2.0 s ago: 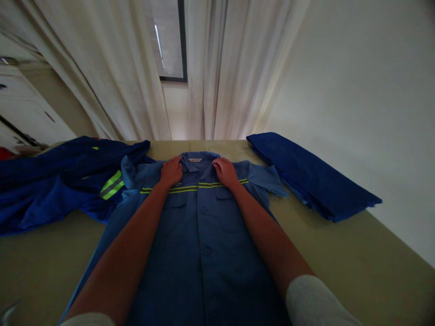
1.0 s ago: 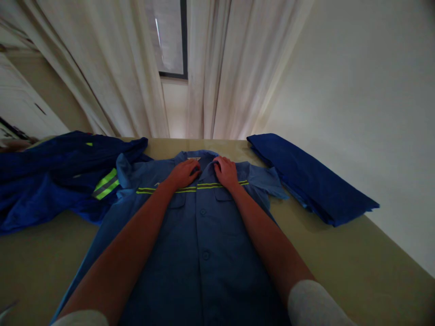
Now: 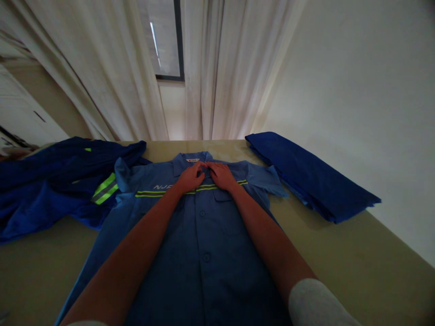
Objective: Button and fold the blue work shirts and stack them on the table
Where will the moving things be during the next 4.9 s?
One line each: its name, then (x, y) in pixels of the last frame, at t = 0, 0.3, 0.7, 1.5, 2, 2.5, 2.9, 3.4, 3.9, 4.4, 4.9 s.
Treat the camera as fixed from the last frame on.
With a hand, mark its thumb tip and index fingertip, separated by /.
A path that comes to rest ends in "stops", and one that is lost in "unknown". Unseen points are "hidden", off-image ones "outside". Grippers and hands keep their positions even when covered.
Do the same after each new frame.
light blue button-up work shirt: (197, 239) (197, 238) (198, 238) (190, 241) (188, 245) (189, 246) (189, 246) (188, 244) (192, 238) (192, 239) (193, 244)
left hand: (204, 174)/(206, 168) (204, 175)/(207, 168) (204, 171)/(206, 170) (121, 179)/(115, 169) (111, 190)/(115, 179) (98, 153)/(90, 156) (88, 175)/(74, 180) (89, 188)/(70, 185) (176, 159)/(175, 156) (177, 170)/(183, 169) (171, 182)/(182, 175)
right hand: (211, 170)/(205, 163) (208, 169)/(206, 166) (210, 169)/(209, 162) (211, 168)/(209, 162) (211, 169)/(210, 162) (211, 169)/(210, 162) (211, 169)/(210, 162) (211, 169)/(210, 162) (211, 168)/(213, 160) (218, 168)/(217, 152) (227, 169)/(220, 165)

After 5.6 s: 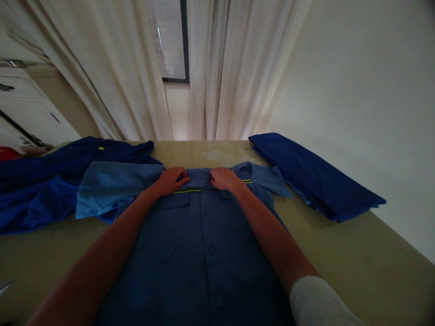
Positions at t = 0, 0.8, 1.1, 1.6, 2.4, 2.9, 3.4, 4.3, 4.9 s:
light blue button-up work shirt: (200, 239) (197, 240) (195, 246) (195, 251) (196, 250) (196, 249) (197, 248) (197, 250) (205, 249)
left hand: (190, 177)/(186, 177) (117, 161)/(105, 160) (158, 193)/(161, 175) (135, 220)/(141, 216) (136, 220)/(144, 200) (124, 216)/(139, 207) (142, 220)/(156, 206) (129, 218)/(133, 217) (228, 187)/(228, 174)
right hand: (212, 179)/(211, 177) (183, 193)/(181, 177) (183, 191)/(182, 177) (185, 190)/(182, 177) (186, 189)/(182, 177) (187, 189)/(182, 176) (182, 182)/(189, 190) (231, 162)/(233, 161) (269, 181)/(278, 176)

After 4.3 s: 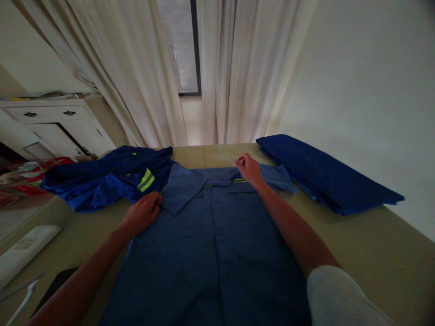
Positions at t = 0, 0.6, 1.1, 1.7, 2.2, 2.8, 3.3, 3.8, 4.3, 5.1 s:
light blue button-up work shirt: (209, 235) (217, 239) (215, 240) (215, 239) (219, 237) (218, 236) (219, 237) (220, 238) (223, 239) (222, 233)
left hand: (156, 206)/(159, 206) (235, 184)/(235, 173) (238, 180)/(238, 173) (241, 173)/(237, 171) (243, 170)/(242, 167) (240, 170)/(241, 167) (243, 169)/(243, 168) (253, 177)/(256, 172) (256, 178)/(258, 175) (241, 177)/(241, 177)
right hand: (237, 162)/(240, 162) (276, 179)/(284, 175) (260, 175)/(246, 167) (285, 170)/(287, 170) (283, 168)/(286, 161) (285, 170)/(285, 164) (287, 169)/(278, 169) (278, 172)/(279, 163) (283, 174)/(288, 160) (263, 198)/(256, 189)

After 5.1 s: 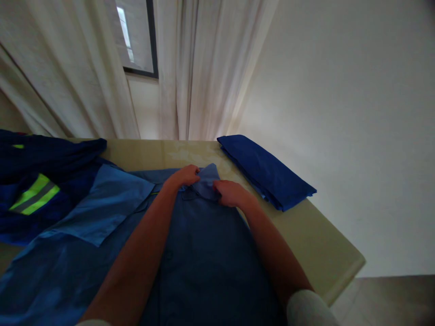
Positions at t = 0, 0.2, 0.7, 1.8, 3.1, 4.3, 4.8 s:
light blue button-up work shirt: (173, 249) (173, 250) (173, 251) (168, 274) (165, 283) (151, 317) (153, 325)
left hand: (199, 178)/(200, 178) (203, 175)/(200, 177) (198, 178)/(196, 176) (209, 215)/(211, 212) (150, 234)/(147, 207) unknown
right hand: (221, 201)/(214, 191) (218, 204)/(209, 201) (225, 194)/(223, 189) (231, 199)/(229, 198) (230, 201)/(230, 202) outside outside

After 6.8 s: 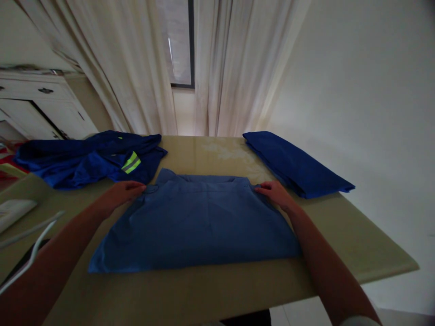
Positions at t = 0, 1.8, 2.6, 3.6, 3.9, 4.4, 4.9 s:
light blue button-up work shirt: (203, 219) (200, 225) (196, 227) (321, 154) (296, 160) stops
dark blue shirt with reflective stripes: (92, 158) (92, 158) (92, 158) (92, 158) (92, 158) (94, 160) (185, 193)
right hand: (253, 187)/(257, 191) (255, 190)/(258, 182) (237, 196)/(232, 183) (277, 115)/(271, 120) (223, 183)/(217, 177) (225, 181)/(220, 177) (229, 179)/(228, 175)

